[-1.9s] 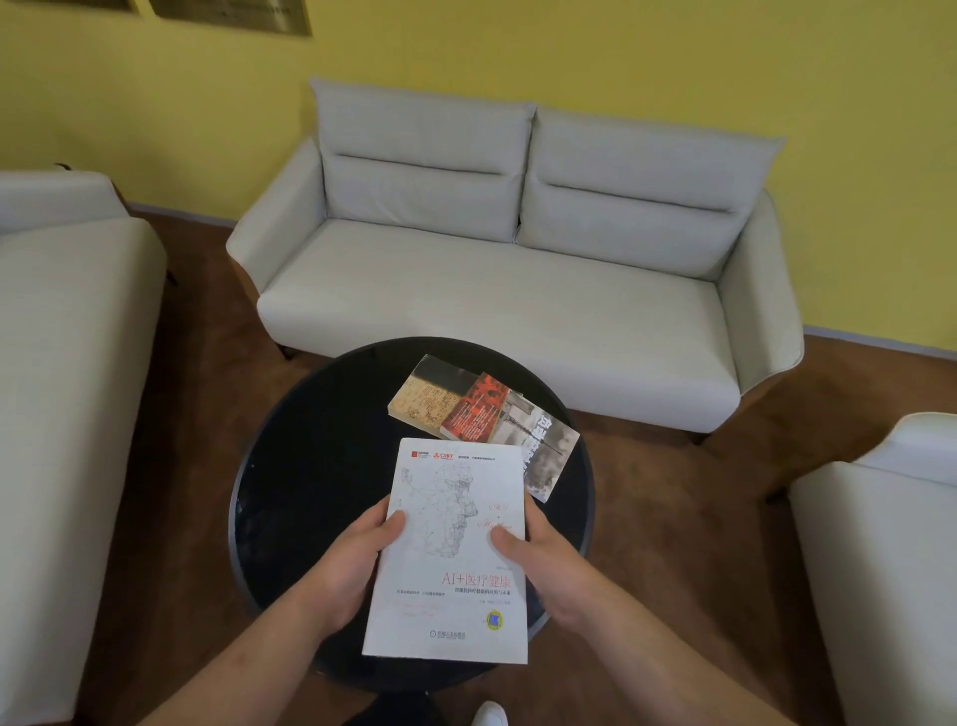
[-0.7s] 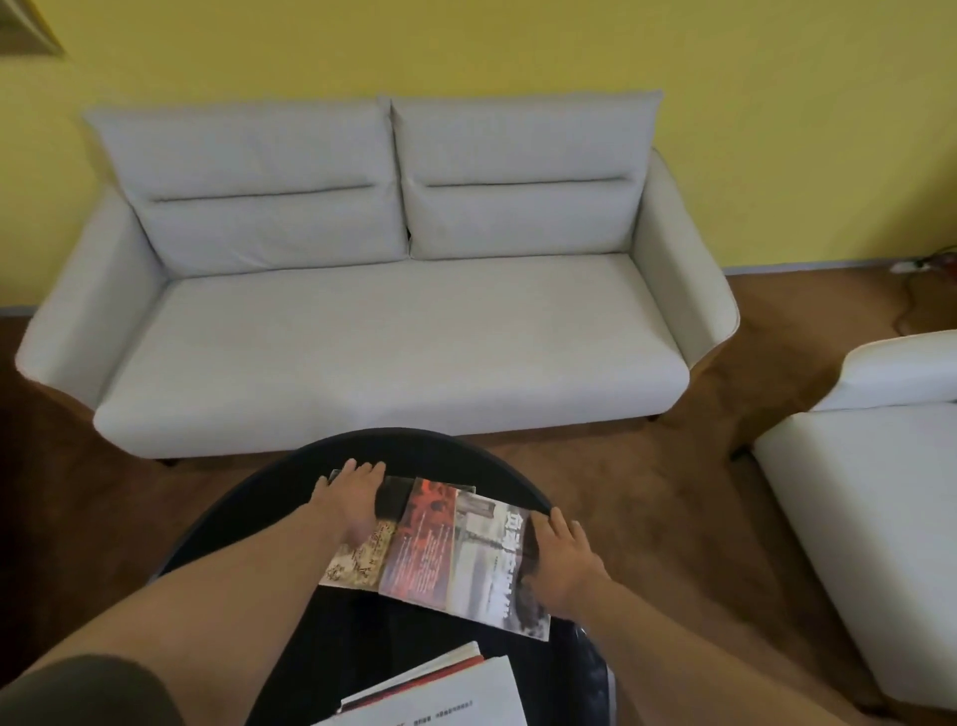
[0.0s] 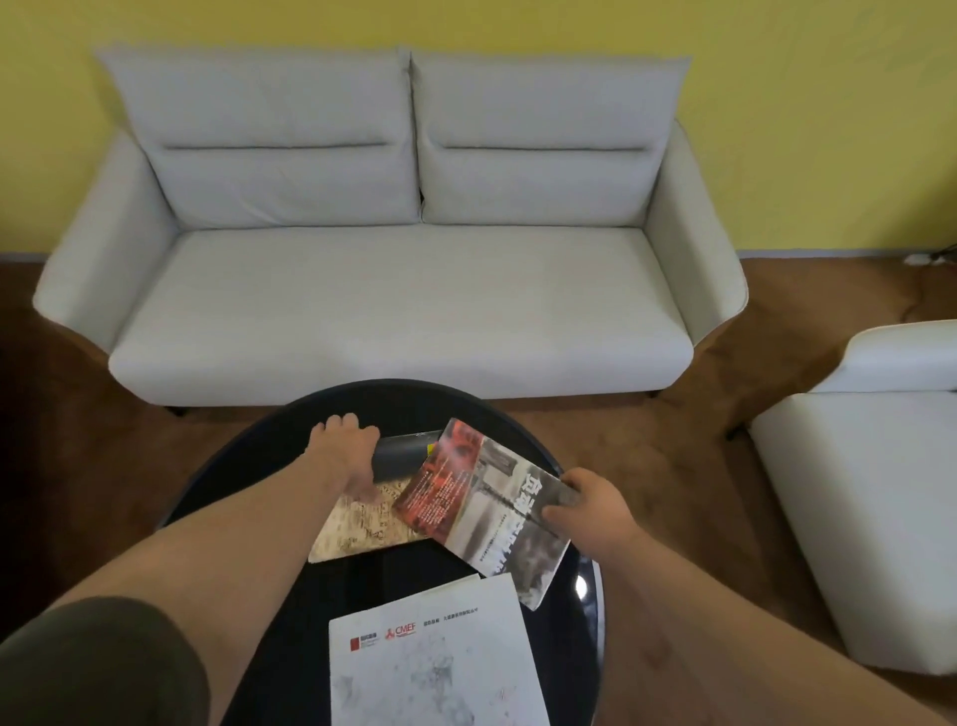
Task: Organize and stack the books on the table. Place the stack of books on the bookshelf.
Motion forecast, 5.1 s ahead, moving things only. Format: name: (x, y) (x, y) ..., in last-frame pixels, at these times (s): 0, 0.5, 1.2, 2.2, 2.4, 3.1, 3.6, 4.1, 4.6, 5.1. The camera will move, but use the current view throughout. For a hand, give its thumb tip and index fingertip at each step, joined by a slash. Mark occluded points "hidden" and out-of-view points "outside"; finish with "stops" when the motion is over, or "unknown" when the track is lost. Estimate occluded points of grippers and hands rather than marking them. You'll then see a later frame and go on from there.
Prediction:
gray and red book with tower cover: (487, 509) (563, 544) (766, 691) outside outside outside outside outside outside outside
tan and black book: (371, 506) (308, 502) outside outside outside hidden hidden hidden hidden hidden
stack of books with white top cover: (434, 662) (434, 662) (434, 662) (434, 662) (434, 662) (434, 662) outside hidden hidden hidden
left hand: (378, 497)/(375, 440) (307, 512)/(251, 498) outside outside outside outside outside outside outside outside
right hand: (549, 510)/(555, 502) (602, 493)/(606, 492) (814, 582)/(791, 577) outside (643, 700)/(644, 581) outside/(469, 706) outside outside outside outside

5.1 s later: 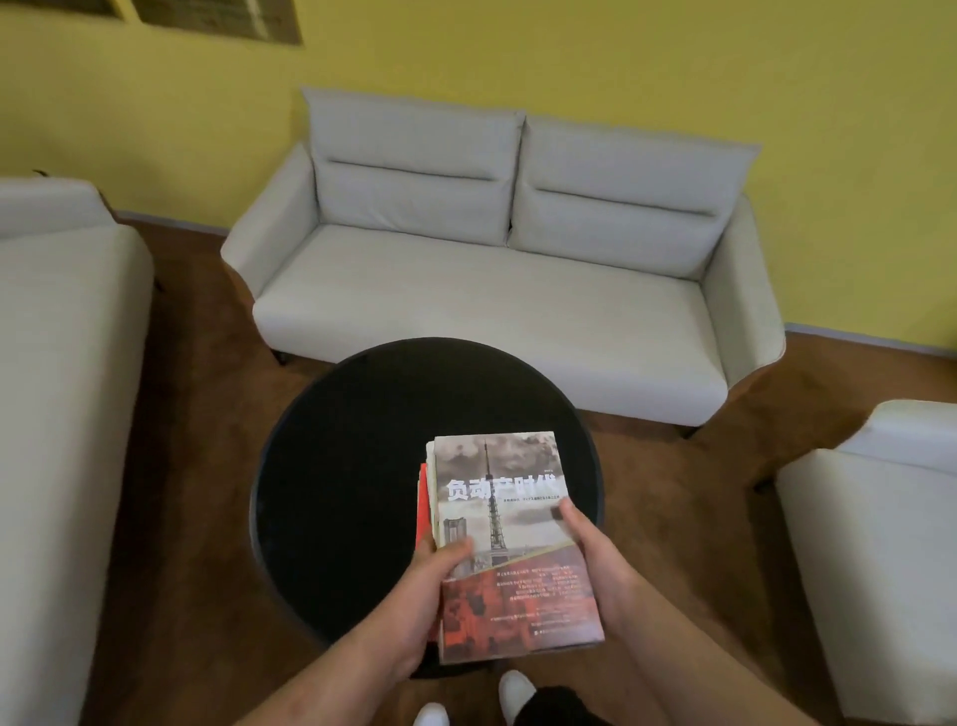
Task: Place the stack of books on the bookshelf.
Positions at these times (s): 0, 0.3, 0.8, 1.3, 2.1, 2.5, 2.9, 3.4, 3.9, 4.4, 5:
gray and red book with tower cover: (511, 545) (504, 543) (527, 536) (510, 556) outside outside outside outside hidden hidden hidden
left hand: (474, 543)/(460, 525) (454, 529)/(457, 528) (481, 509)/(488, 531) (447, 566)/(484, 551) outside outside unknown
right hand: (554, 508)/(524, 527) (542, 503)/(524, 524) (557, 491)/(531, 520) (535, 505)/(508, 517) outside outside outside outside unknown

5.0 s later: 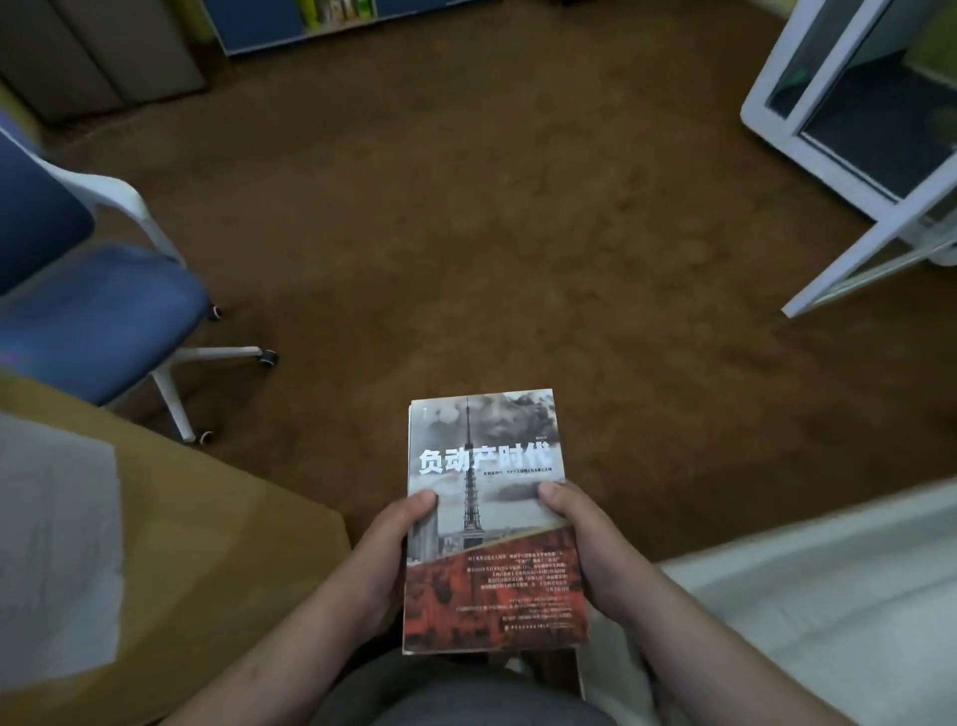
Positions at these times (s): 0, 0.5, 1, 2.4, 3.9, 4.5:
gray and red book with tower cover: (490, 519) (398, 329) (308, 233) outside outside outside
left hand: (437, 497)/(464, 511) (350, 314)/(377, 334) (266, 236)/(296, 244) outside outside outside
right hand: (534, 491)/(514, 488) (420, 294)/(421, 312) (315, 195)/(318, 219) outside outside outside

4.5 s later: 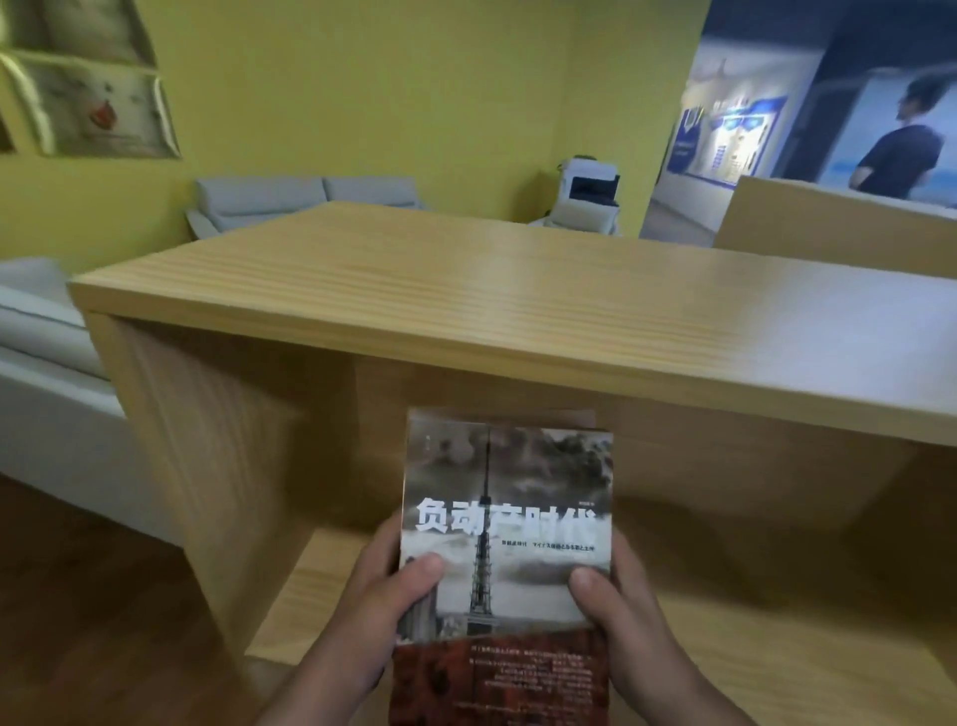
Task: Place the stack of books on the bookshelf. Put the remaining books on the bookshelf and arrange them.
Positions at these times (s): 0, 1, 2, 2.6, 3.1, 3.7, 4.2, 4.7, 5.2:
gray and red book with tower cover: (505, 572) (513, 593) (386, 544) (305, 469) (298, 459) (301, 454) (303, 451) (307, 486) (307, 486)
tan and black book: hidden hidden (414, 562) (330, 477) (321, 457) (321, 448) (321, 447) (327, 491) (327, 491)
stack of books with white top cover: hidden (556, 467) (475, 551) (399, 479) (398, 485) (397, 474) (398, 474) (396, 483) (396, 483)
left hand: (441, 579)/(433, 508) (531, 674)/(450, 580) (454, 626)/(423, 563) (365, 528)/(344, 484) (379, 534)/(376, 491) (392, 539)/(383, 479) (386, 534)/(373, 474) (354, 588)/(354, 541) outside
right hand: (563, 598)/(547, 525) (562, 606)/(563, 512) (473, 609)/(503, 504) (399, 544)/(428, 455) (394, 543)/(439, 447) (398, 536)/(439, 449) (402, 535)/(442, 445) (443, 538)/(448, 496) outside

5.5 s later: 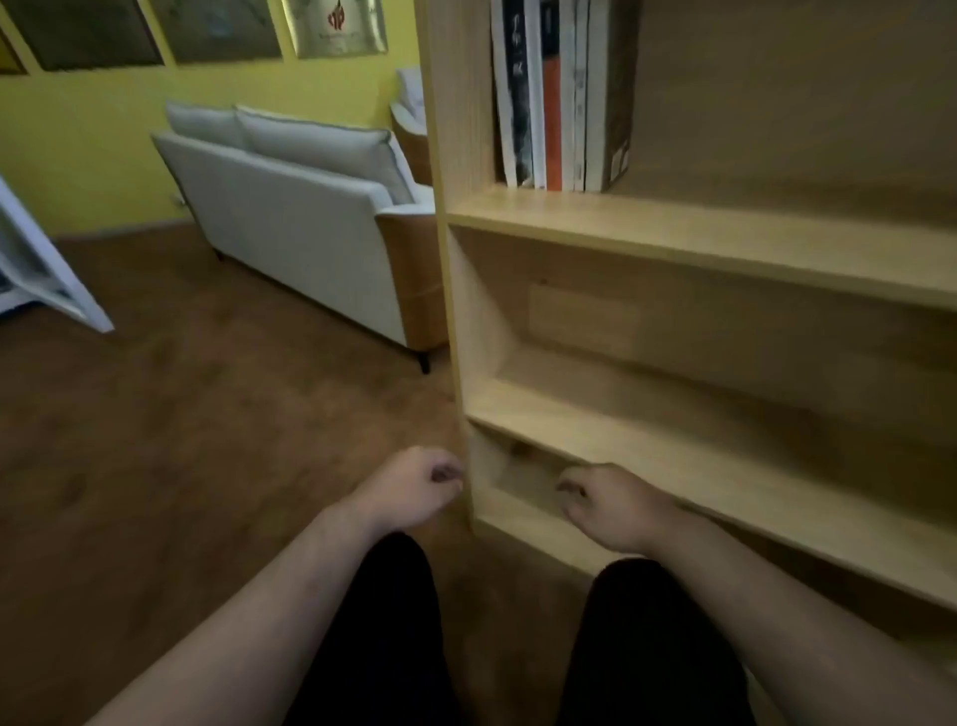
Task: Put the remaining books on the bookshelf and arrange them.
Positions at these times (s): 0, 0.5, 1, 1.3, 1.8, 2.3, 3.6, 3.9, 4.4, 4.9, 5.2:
left hand: (460, 486)/(465, 481) (450, 535)/(453, 538) (287, 525)/(288, 541) (123, 462)/(124, 478) (165, 343)/(171, 360) (239, 258)/(242, 250) (447, 158)/(451, 167) (472, 159)/(474, 161) (528, 132)/(528, 142) (573, 123)/(573, 129) (600, 116)/(601, 119)
right hand: (563, 497)/(554, 486) (514, 550)/(513, 552) (515, 490)/(500, 484) (411, 373)/(400, 377) (355, 301)/(353, 310) (389, 285)/(385, 286) (519, 175)/(520, 187) (553, 168)/(556, 180) (601, 137)/(598, 139) (665, 129)/(665, 138) (683, 129)/(682, 136)

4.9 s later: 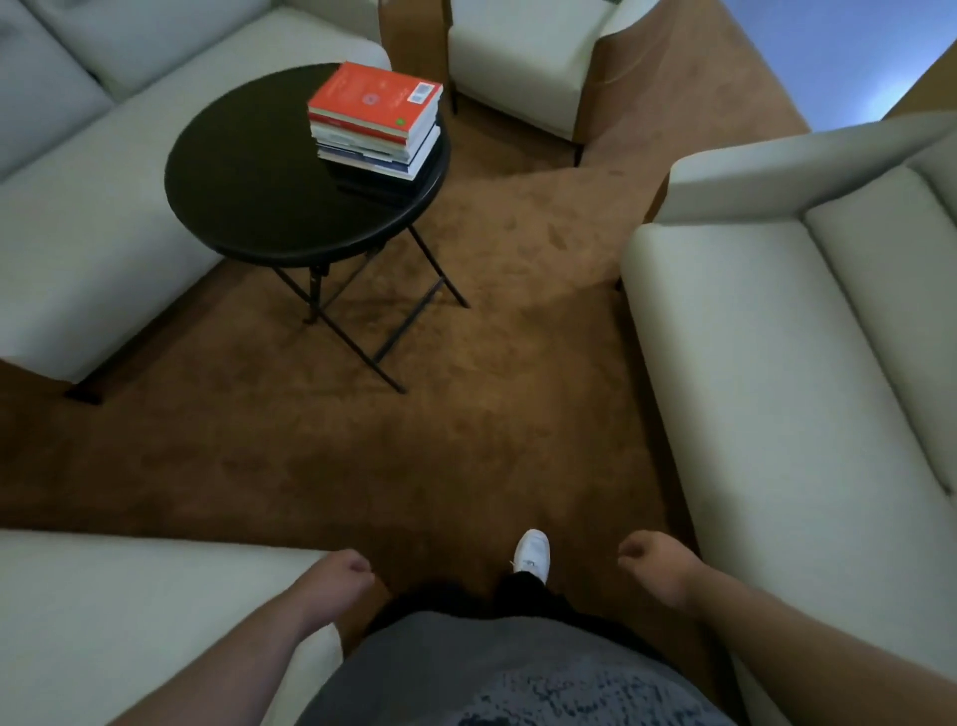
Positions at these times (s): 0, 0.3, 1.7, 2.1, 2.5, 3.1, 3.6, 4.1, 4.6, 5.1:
stack of books with orange top cover: (375, 117) (375, 117) (375, 117) (383, 129) (387, 134) (412, 126) (432, 113) (426, 108) (437, 125) (491, 200)
left hand: (369, 575)/(375, 579) (413, 470)/(420, 473) (416, 188)/(426, 187) (364, 137)/(382, 146) (346, 137)/(377, 142) (394, 133)/(408, 126) (423, 108)/(432, 115) (418, 95)/(428, 104) (436, 91)/(446, 149) (519, 185)/(511, 169)
right hand: (619, 559)/(615, 551) (627, 470)/(624, 471) (561, 130)/(562, 143) (464, 102)/(467, 114) (384, 75)/(395, 105) (398, 76)/(416, 104) (413, 64)/(419, 105) (408, 69)/(425, 97) (420, 69)/(428, 124) (465, 156)/(455, 215)

